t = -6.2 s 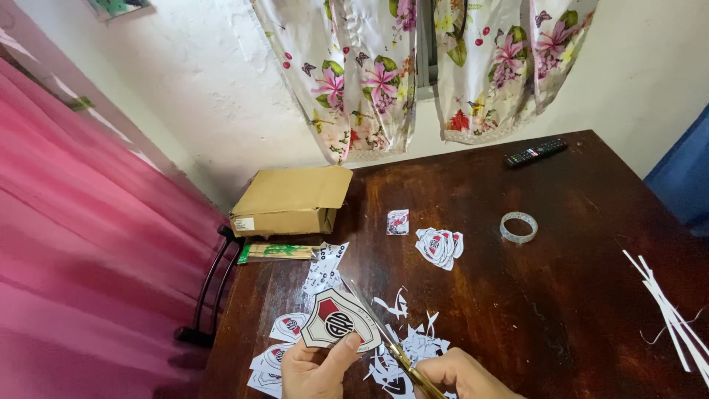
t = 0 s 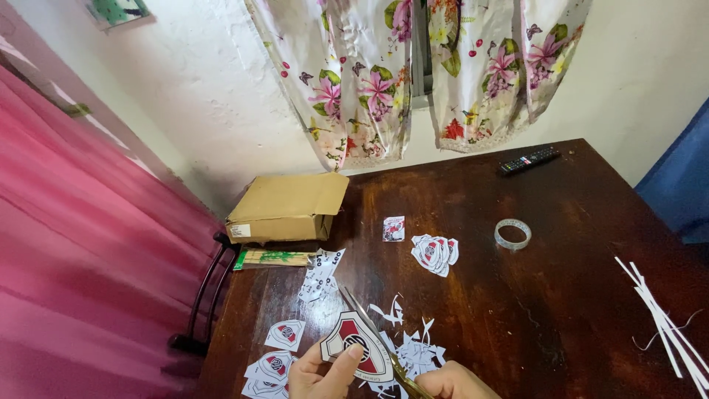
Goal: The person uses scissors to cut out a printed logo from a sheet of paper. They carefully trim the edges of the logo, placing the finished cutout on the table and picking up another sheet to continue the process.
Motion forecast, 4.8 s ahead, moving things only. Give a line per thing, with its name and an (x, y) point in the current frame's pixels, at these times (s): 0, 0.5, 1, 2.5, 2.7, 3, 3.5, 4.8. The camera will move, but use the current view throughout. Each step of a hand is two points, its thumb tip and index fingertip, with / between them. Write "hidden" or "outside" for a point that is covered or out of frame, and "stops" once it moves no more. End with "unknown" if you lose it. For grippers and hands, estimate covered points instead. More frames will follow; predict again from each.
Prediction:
gold-handled scissors: hidden hidden (396, 353) hidden hidden hidden (541, 356) (358, 335)
paper sheet with shield logo: hidden hidden hidden (285, 376) (288, 374) (283, 371) (289, 342) (303, 314)
left hand: (356, 348)/(357, 333) (357, 347)/(359, 333) (356, 354)/(357, 336) (286, 383)/(256, 365) (289, 385)/(274, 353) (283, 386)/(272, 352) (284, 349)/(285, 353) (318, 317)/(319, 308)

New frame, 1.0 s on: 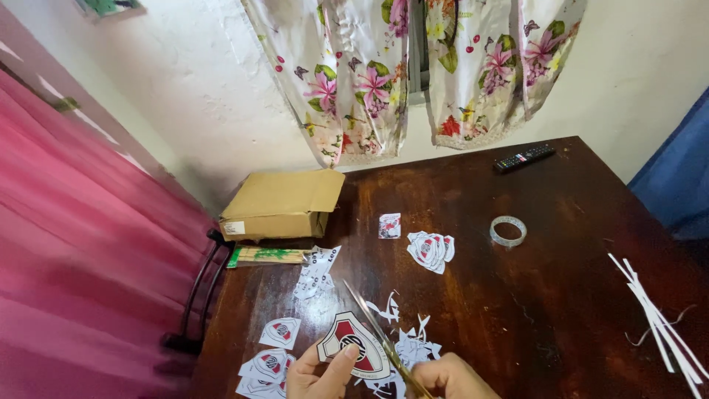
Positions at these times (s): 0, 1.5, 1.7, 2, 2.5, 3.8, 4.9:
gold-handled scissors: (390, 349) hidden hidden hidden (535, 350) (352, 332) (345, 316)
paper sheet with shield logo: hidden (280, 374) (282, 371) (278, 369) (283, 340) (297, 312) (303, 300)
left hand: (350, 351)/(352, 333) (281, 381)/(250, 363) (284, 383)/(268, 351) (277, 383)/(266, 350) (278, 347)/(279, 351) (312, 314)/(313, 306) (317, 302)/(320, 299)

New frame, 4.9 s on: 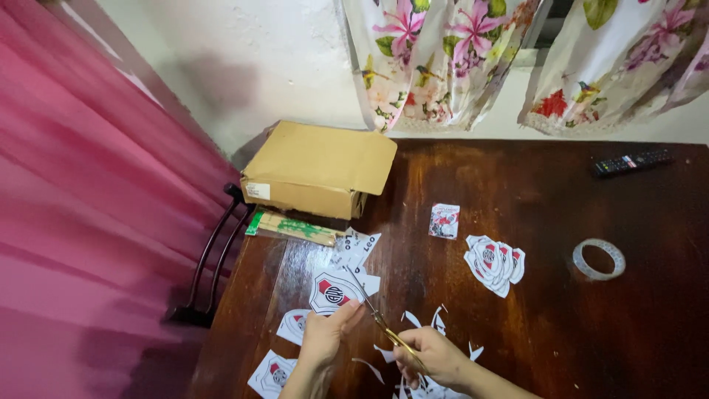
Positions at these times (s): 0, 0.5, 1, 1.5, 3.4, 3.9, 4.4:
gold-handled scissors: (384, 325) (419, 302) (483, 344) outside hidden hidden outside
paper sheet with shield logo: (336, 294) (339, 309) (416, 376) outside outside outside outside
left hand: (353, 302)/(355, 296) (360, 323)/(358, 317) outside/(450, 388) outside outside outside outside
right hand: (393, 349)/(403, 364) (414, 331)/(420, 343) outside outside unknown

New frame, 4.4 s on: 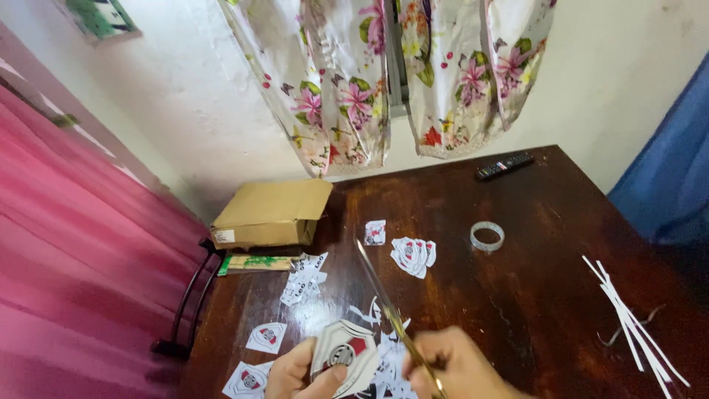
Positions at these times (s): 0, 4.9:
paper sheet with shield logo: (345, 356) (360, 350)
left hand: (342, 370)/(347, 341) (352, 356)/(355, 350)

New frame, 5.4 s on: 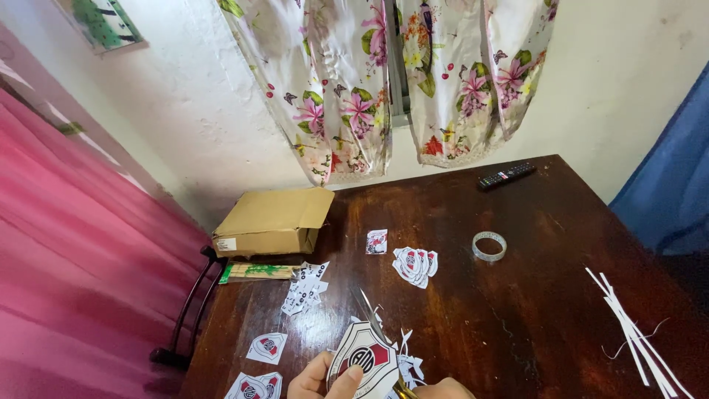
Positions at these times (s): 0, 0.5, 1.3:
paper sheet with shield logo: (362, 360) (362, 368) (329, 360)
left hand: (356, 365)/(358, 356) (359, 376)/(358, 370) (343, 354)/(345, 336)

